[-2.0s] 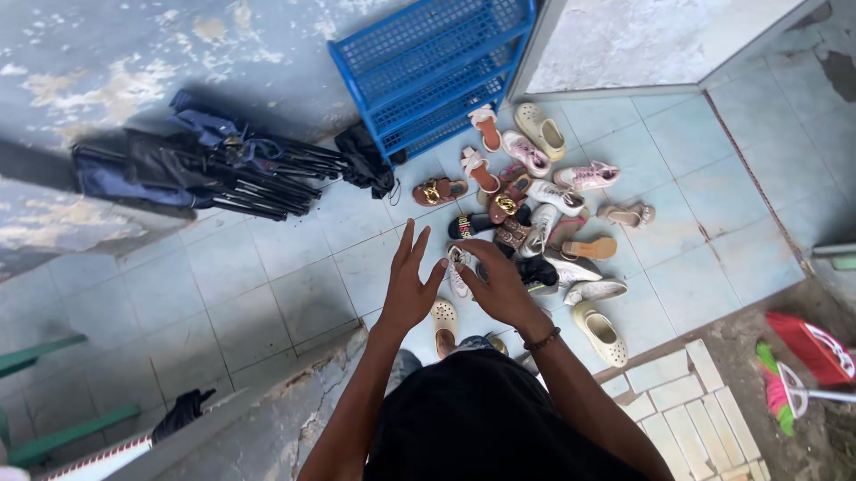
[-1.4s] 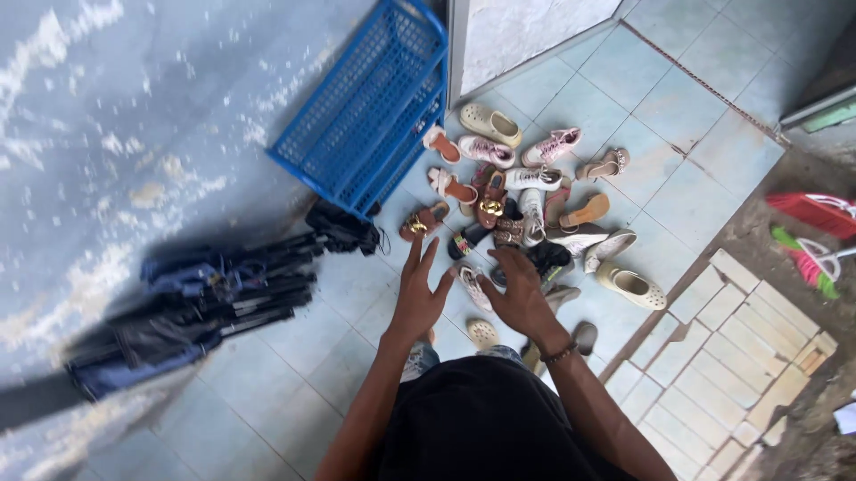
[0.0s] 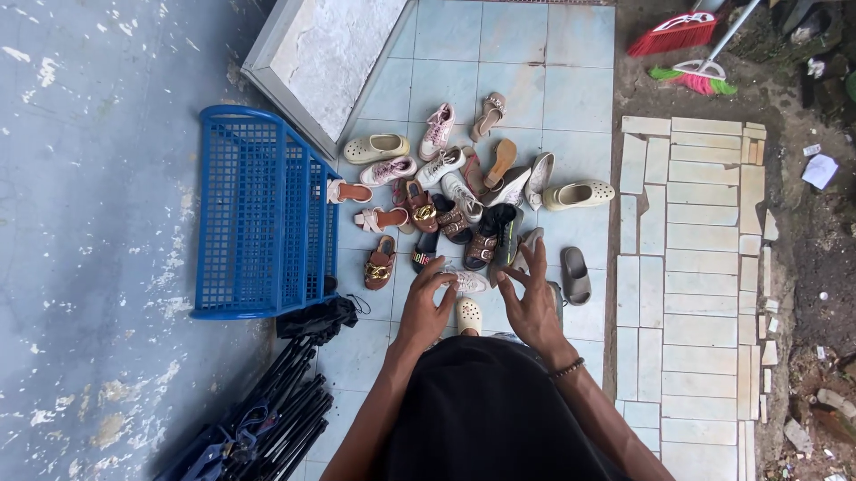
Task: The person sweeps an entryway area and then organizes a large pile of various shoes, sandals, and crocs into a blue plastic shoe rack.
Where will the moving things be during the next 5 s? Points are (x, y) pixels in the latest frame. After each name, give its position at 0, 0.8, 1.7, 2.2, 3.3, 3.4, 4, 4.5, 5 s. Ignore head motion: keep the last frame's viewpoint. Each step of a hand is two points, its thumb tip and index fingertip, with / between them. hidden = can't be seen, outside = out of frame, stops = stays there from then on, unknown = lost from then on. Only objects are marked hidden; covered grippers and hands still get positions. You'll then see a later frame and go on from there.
pale pink cross-strap sandal: (348, 192) (348, 192) (348, 192) (348, 192) (348, 192) (348, 192) (343, 216) (339, 216) (334, 209)
pale pink cross-strap sandal: (381, 218) (381, 218) (381, 218) (381, 218) (374, 216) (372, 216) (343, 190) (333, 187) (316, 181)
left hand: (457, 288)/(455, 279) (321, 275)/(311, 252) (347, 237)/(317, 211) (377, 221)/(367, 212) (384, 234)/(376, 232) (383, 233)/(375, 232) (343, 222)/(338, 222) (338, 223)/(332, 221) (334, 215)/(330, 215)
right hand: (502, 278)/(545, 236) (397, 253)/(405, 222) (364, 228)/(367, 207) (403, 197)/(404, 184) (389, 224)/(380, 206) (388, 225)/(380, 207) (351, 205)/(347, 186) (346, 202)/(335, 184) (333, 191)/(326, 184)

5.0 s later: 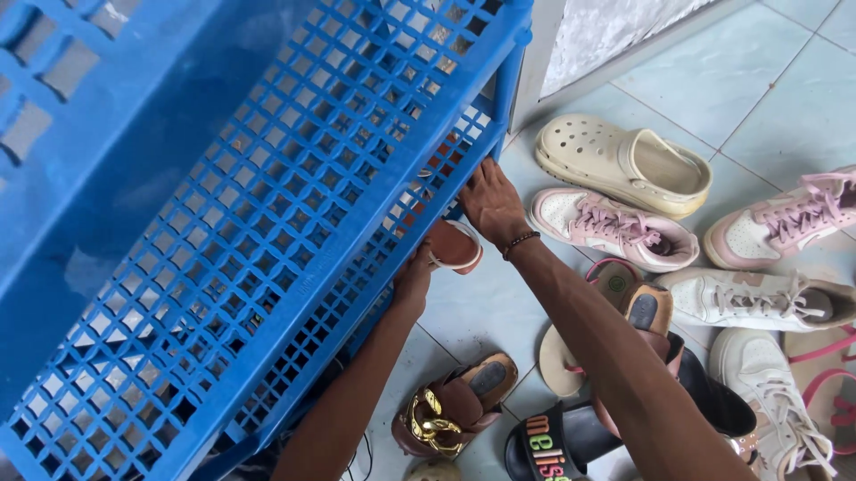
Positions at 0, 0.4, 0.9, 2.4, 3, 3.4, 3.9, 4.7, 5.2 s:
pale pink cross-strap sandal: (444, 154) (450, 159) (458, 171) stops
brown studded buckle sandal: (722, 421) (722, 421) (722, 421) (722, 421) (722, 421) (722, 421) (714, 461) (607, 350) (430, 290)
beige sandal with pink straps: (582, 331) (582, 331) (582, 331) (582, 331) (566, 346) (560, 344) (547, 341) stops
left hand: (429, 240)/(423, 233) (432, 236)/(427, 231) (417, 228)/(413, 230) (538, 325)/(536, 318) (545, 361)/(534, 318) (555, 359)/(546, 309) (535, 327)/(524, 291) (514, 344)/(503, 320) (366, 294)/(364, 287)
right hand: (463, 198)/(460, 174) (461, 208)/(454, 182) (561, 255)/(577, 225) (620, 273)/(645, 235) (568, 330)/(576, 335) (654, 374)/(672, 362) (685, 458)/(709, 445) (661, 353)/(653, 355) (467, 348)/(463, 313)

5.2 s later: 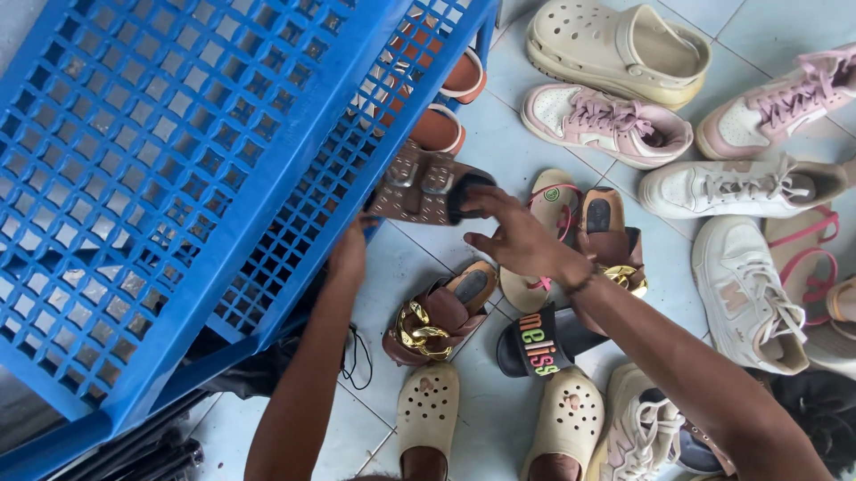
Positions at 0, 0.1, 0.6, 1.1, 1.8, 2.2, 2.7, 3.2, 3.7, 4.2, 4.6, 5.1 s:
brown studded buckle sandal: (425, 188) (407, 180) (384, 180) stops
brown studded buckle sandal: (702, 444) (702, 444) (702, 444) (702, 444) (702, 444) (702, 444) (747, 429) (729, 307) (441, 261) (357, 256) (372, 250) (350, 236)
black slide with colorful lettering: (548, 341) (548, 341) (548, 341) (548, 341) (548, 341) (548, 341) (548, 341) (548, 341) (548, 341) (548, 341) (548, 341) (533, 349)
left hand: (356, 207)/(353, 202) (349, 201)/(346, 196) (358, 194)/(353, 192) (354, 211)/(335, 197) (475, 224)/(425, 190) (637, 295)/(648, 251) (661, 348)/(683, 321) (635, 372)/(628, 330) (391, 249)/(396, 258) (338, 262)/(313, 246) (355, 237)/(321, 224) (306, 226)/(291, 219)
right hand: (467, 240)/(461, 207) (462, 242)/(449, 202) (424, 228)/(426, 196) (416, 207)/(405, 185) (509, 282)/(501, 277) (639, 325)/(638, 323) (756, 404)/(765, 385) (818, 322)/(826, 316) (506, 264)/(500, 249) (375, 232)/(373, 222) (396, 243)/(378, 210) (518, 318)/(531, 316)

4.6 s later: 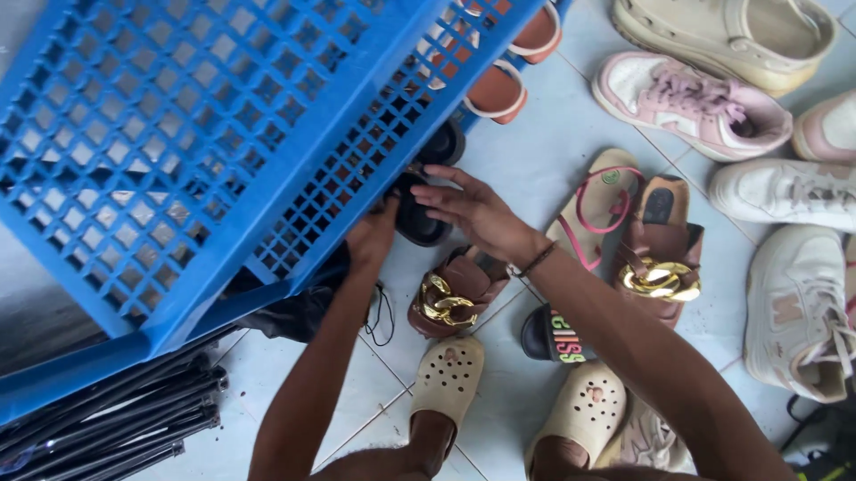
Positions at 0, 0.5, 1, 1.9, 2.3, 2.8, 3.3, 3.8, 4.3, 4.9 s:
brown studded buckle sandal: (415, 207) (393, 190) stops
black slide with colorful lettering: (562, 334) (564, 332) (552, 336) (373, 248) (369, 247) (362, 236) (358, 235) (349, 245) stops
brown slide with gold chain: (459, 293) (459, 293) (459, 293) (459, 293) (459, 293) (459, 293) (460, 285) (464, 283) (476, 224) (455, 257)
left hand: (396, 192)/(364, 175) (350, 174)/(335, 165) (378, 197)/(320, 178) (394, 282)/(364, 254) (359, 255)/(337, 239) (353, 238)/(347, 232) (330, 235)/(322, 228) (419, 272)/(402, 253) (452, 274)/(452, 250) (414, 278)/(413, 250)
right hand: (442, 203)/(427, 166) (556, 299)/(569, 298) (557, 336)/(565, 323) (386, 262)/(372, 243) (385, 275)/(391, 270) (381, 244)/(373, 219) (463, 273)/(462, 255) (473, 302)/(474, 263) (490, 255)/(496, 246) (521, 305)/(531, 269)

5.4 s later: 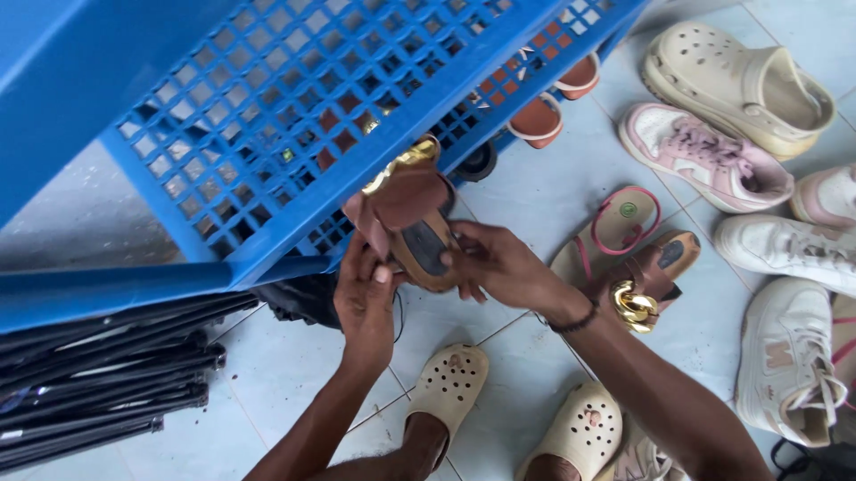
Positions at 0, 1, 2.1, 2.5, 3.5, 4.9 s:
brown slide with gold chain: (405, 214) (302, 177) stops
brown slide with gold chain: (643, 285) (643, 285) (610, 293) (559, 294) (386, 121) (366, 128)
left hand: (379, 272)/(369, 231) (473, 297)/(468, 267) (557, 287)/(554, 280) (489, 266)/(501, 262) (388, 250)/(435, 255) (564, 269)/(569, 283)
right hand: (444, 263)/(440, 259) (431, 244)/(424, 204) (665, 283)/(676, 251) (614, 319)/(595, 280) (431, 156)/(431, 120) (617, 194)/(628, 178)

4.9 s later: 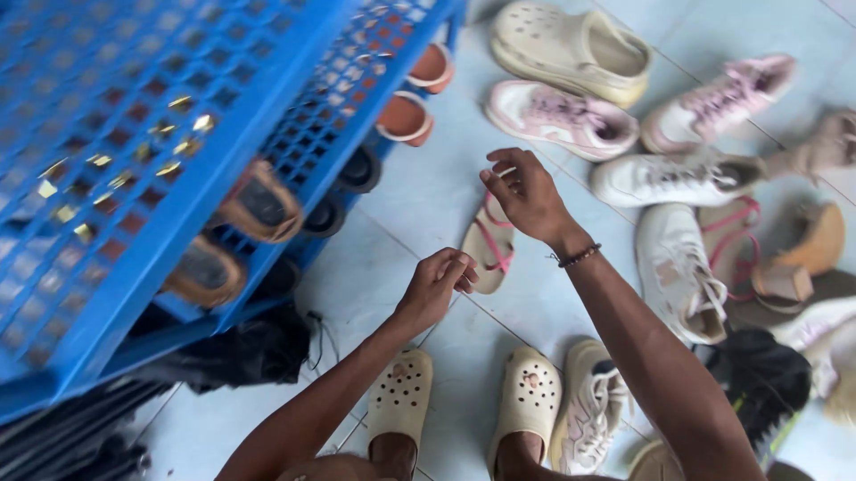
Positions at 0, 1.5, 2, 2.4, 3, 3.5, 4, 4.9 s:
white sneaker with beige logo: (679, 271) (578, 266) (507, 275) (465, 257) (355, 152) (298, 131) (293, 127) (282, 99)
white sneaker with beige logo: (678, 178) (678, 178) (678, 178) (654, 199) (471, 97) (329, 61) (348, 70) (319, 46)
left hand: (463, 257)/(473, 268) (556, 264)/(559, 258) (491, 248)/(498, 247) (439, 230)/(456, 228) (296, 130)/(292, 116) (259, 139)/(275, 121) (388, 197)/(340, 125) (354, 161)/(323, 113)
right hand: (486, 175)/(493, 157) (572, 278)/(602, 224) (673, 219)/(712, 178) (669, 228)/(690, 226) (468, 131)/(508, 126) (343, 90)/(317, 63) (352, 91)/(360, 37) (353, 102)/(344, 22)

